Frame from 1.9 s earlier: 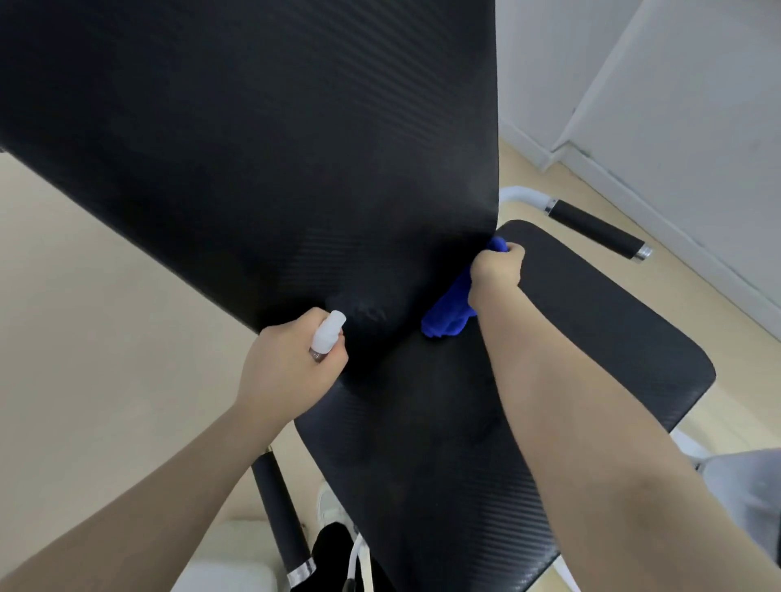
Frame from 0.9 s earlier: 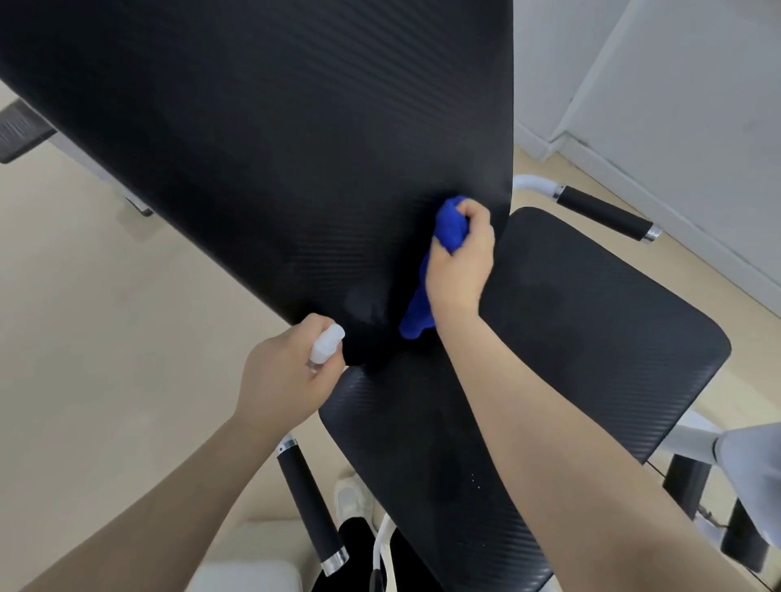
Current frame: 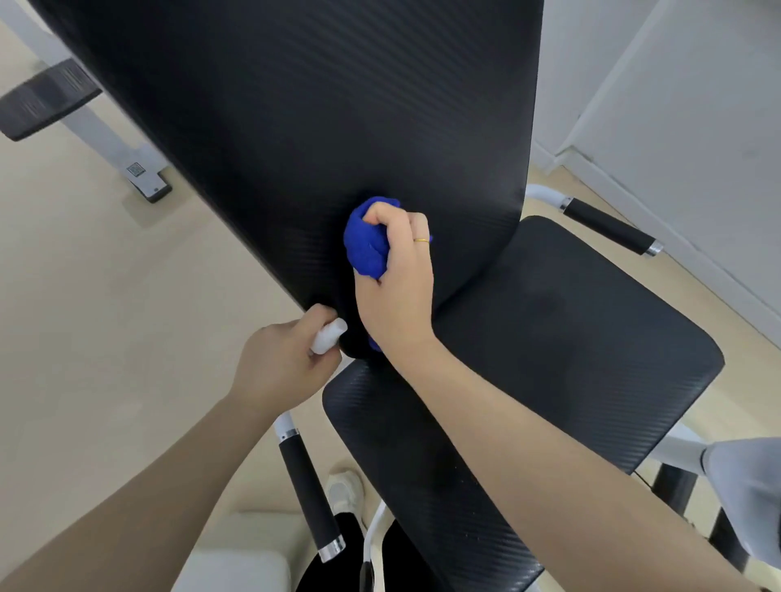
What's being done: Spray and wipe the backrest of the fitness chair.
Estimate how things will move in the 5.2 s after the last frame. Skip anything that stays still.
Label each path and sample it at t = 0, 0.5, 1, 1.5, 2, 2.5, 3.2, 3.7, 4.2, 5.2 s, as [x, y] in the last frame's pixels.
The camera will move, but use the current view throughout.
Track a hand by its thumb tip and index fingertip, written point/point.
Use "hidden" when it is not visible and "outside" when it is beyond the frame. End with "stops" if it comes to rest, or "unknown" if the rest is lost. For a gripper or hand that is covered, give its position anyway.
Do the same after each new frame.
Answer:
small white spray bottle: [328, 337] [329, 338] [329, 338] [311, 350] [310, 358] [309, 358] [242, 311] [239, 303] [274, 320] [389, 331]
blue cleaning cloth: [367, 244] [403, 253] [400, 279] [371, 295] [379, 321] [401, 350] [277, 270] [298, 260] [300, 263] [498, 227]
left hand: [331, 342]/[330, 326] [331, 341]/[330, 325] [331, 341]/[329, 330] [314, 347]/[322, 338] [314, 359]/[328, 339] [312, 360]/[319, 347] [266, 303]/[263, 276] [247, 300]/[261, 287] [282, 319]/[292, 305] [400, 329]/[399, 316]
right hand: [368, 262]/[366, 223] [398, 259]/[405, 229] [393, 275]/[404, 246] [365, 296]/[373, 272] [377, 310]/[386, 296] [412, 332]/[421, 315] [291, 286]/[248, 235] [316, 259]/[258, 230] [290, 276]/[266, 248] [516, 199]/[528, 166]

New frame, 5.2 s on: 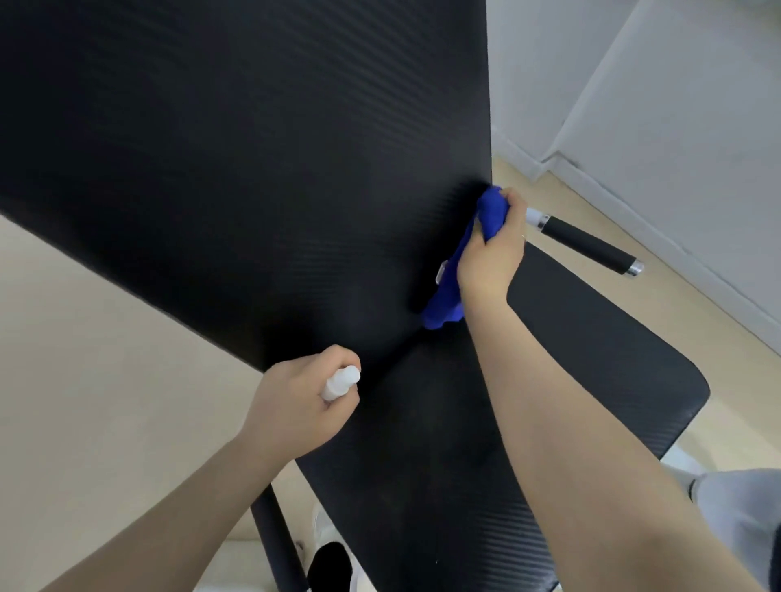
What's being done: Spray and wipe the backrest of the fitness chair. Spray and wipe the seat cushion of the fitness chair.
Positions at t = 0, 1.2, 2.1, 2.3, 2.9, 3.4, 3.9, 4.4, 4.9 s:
small white spray bottle: [340, 383] [321, 372] [267, 377] [269, 375] [285, 392] [281, 402] [418, 378] [517, 358] [569, 341]
blue cleaning cloth: [465, 256] [424, 300] [373, 256] [398, 264] [361, 281] [399, 329] [529, 430] [594, 419] [653, 411]
left hand: [351, 381]/[352, 365] [330, 371]/[334, 371] [277, 381]/[284, 366] [279, 377]/[285, 375] [295, 393]/[298, 390] [302, 399]/[301, 402] [426, 388]/[438, 370] [508, 365]/[539, 314] [575, 344]/[585, 313]
right hand: [481, 228]/[493, 193] [432, 272]/[444, 251] [367, 253]/[380, 206] [397, 262]/[415, 220] [350, 291]/[368, 247] [400, 328]/[414, 297] [510, 384]/[500, 361] [584, 367]/[577, 343] [663, 360]/[656, 334]

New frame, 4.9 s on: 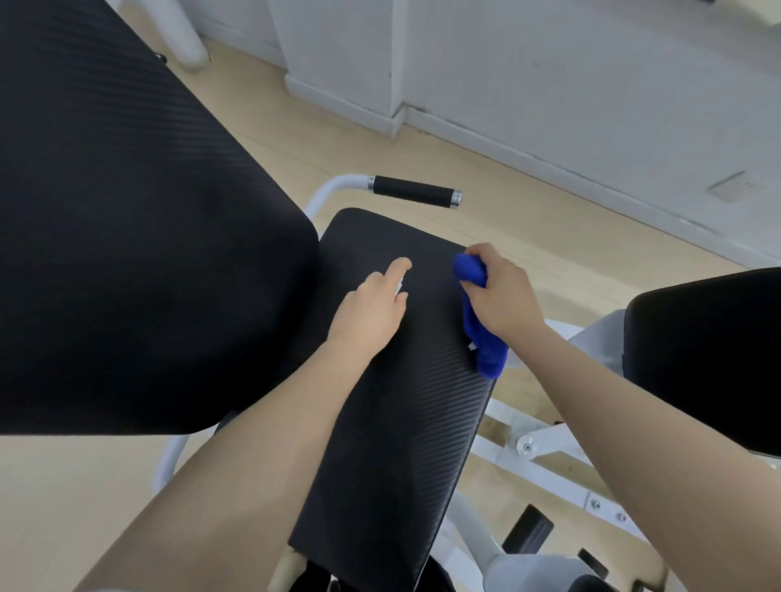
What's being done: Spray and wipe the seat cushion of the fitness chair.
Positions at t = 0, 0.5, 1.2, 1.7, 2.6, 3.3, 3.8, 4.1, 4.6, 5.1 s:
small white spray bottle: [399, 288] [390, 267] [325, 292] [327, 288] [326, 290] [334, 292] [371, 294] [372, 294] [369, 293] [342, 308]
blue cleaning cloth: [478, 320] [486, 316] [457, 303] [439, 275] [395, 248] [476, 269] [498, 281] [454, 296] [460, 314] [471, 308]
left hand: [403, 289]/[404, 259] [378, 275]/[384, 258] [334, 299]/[317, 288] [327, 294]/[318, 290] [327, 296]/[318, 292] [334, 299]/[325, 292] [370, 296]/[359, 286] [371, 300]/[361, 286] [371, 300]/[362, 287] [345, 313]/[339, 298]
right hand: [471, 276]/[463, 255] [483, 276]/[478, 259] [422, 285]/[428, 263] [416, 253]/[418, 236] [372, 235]/[367, 224] [467, 267]/[465, 249] [494, 285]/[491, 259] [425, 285]/[426, 264] [432, 299]/[433, 282] [450, 296]/[458, 273]

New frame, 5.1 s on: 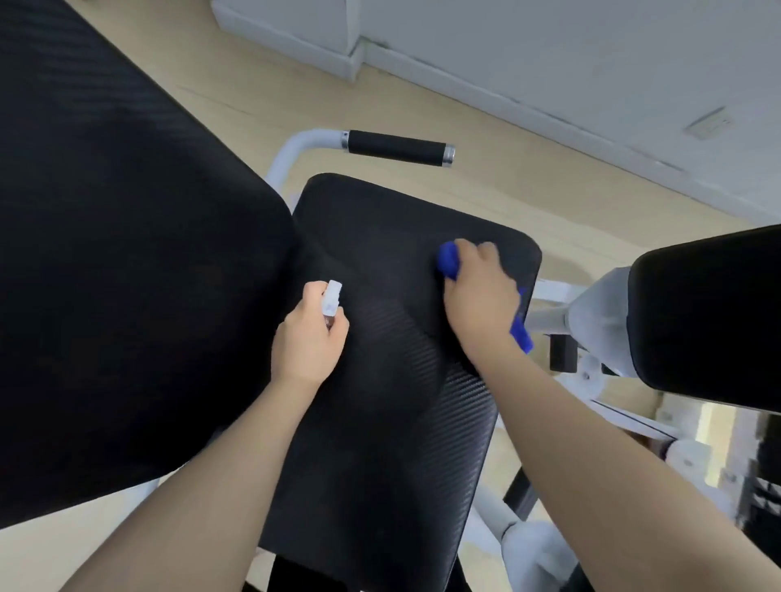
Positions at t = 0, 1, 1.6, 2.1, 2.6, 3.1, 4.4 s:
small white spray bottle: [331, 300] [301, 292] [298, 293] [299, 291] [307, 293] [373, 310] [381, 315]
blue cleaning cloth: [478, 287] [397, 230] [342, 235] [354, 265] [455, 257] [467, 268] [478, 311]
left hand: [335, 306]/[324, 289] [309, 296]/[298, 287] [308, 294]/[293, 283] [308, 294]/[292, 282] [314, 298]/[298, 283] [374, 319]/[363, 302] [379, 324]/[367, 310]
right hand: [454, 274]/[461, 246] [389, 218]/[374, 194] [319, 220]/[300, 195] [325, 255]/[305, 232] [442, 249]/[422, 224] [460, 285]/[437, 259] [497, 330]/[475, 302]

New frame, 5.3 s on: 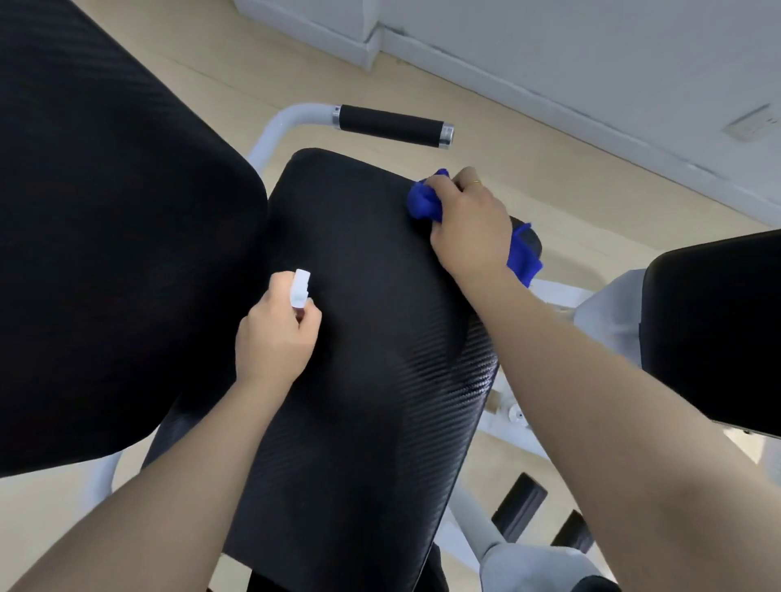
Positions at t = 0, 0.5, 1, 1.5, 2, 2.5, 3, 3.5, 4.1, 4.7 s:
small white spray bottle: [299, 290] [276, 276] [275, 277] [275, 278] [255, 296] [257, 291] [267, 306] [304, 305] [368, 341] [369, 339]
blue cleaning cloth: [470, 227] [402, 206] [354, 179] [346, 195] [351, 223] [423, 258] [428, 289] [449, 303] [505, 263] [505, 260]
left hand: [305, 298]/[293, 281] [275, 283]/[264, 267] [277, 285]/[266, 271] [276, 286]/[267, 271] [258, 303]/[242, 282] [261, 308]/[248, 263] [263, 317]/[266, 262] [301, 317]/[304, 270] [364, 353]/[370, 313] [367, 355]/[371, 315]
right hand: [450, 215]/[438, 183] [377, 196]/[368, 165] [328, 163]/[324, 143] [317, 185]/[305, 162] [323, 218]/[309, 192] [398, 248]/[387, 217] [412, 262]/[406, 227] [433, 289]/[424, 252] [503, 258]/[492, 222] [504, 264]/[491, 230]

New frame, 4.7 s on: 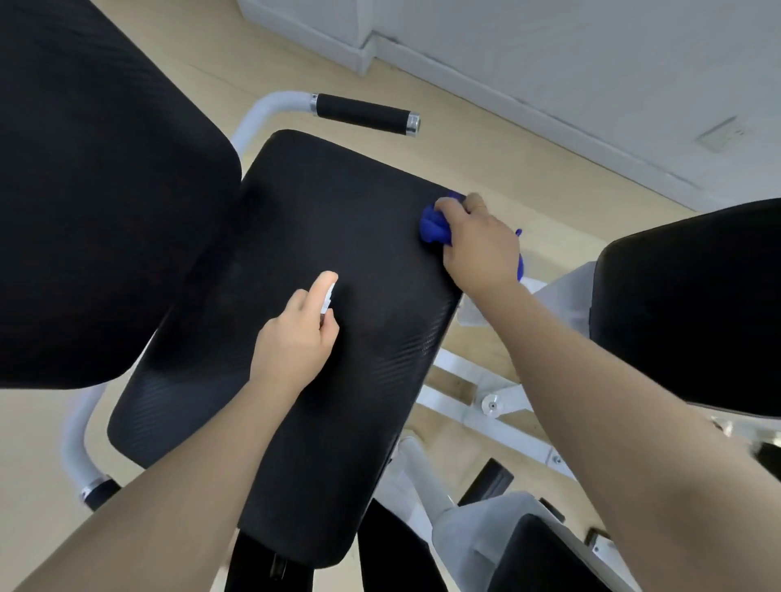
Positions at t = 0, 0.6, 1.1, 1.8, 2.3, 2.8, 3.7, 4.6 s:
small white spray bottle: [327, 299] [322, 302] [252, 345] [289, 359] [318, 369] [247, 373] [191, 358] [171, 352]
blue cleaning cloth: [458, 234] [398, 301] [390, 310] [399, 346] [434, 356] [369, 378] [342, 315] [260, 290]
left hand: [325, 313]/[330, 277] [320, 313]/[322, 275] [237, 358]/[245, 331] [236, 364]/[237, 330] [324, 379]/[335, 343] [245, 386]/[230, 357] [195, 368]/[175, 342] [178, 360]/[160, 346]
right hand: [456, 237]/[446, 206] [367, 301]/[351, 272] [384, 296]/[381, 262] [395, 338]/[388, 303] [437, 347]/[428, 311] [344, 379]/[330, 348] [314, 306]/[305, 279] [227, 277]/[217, 260]

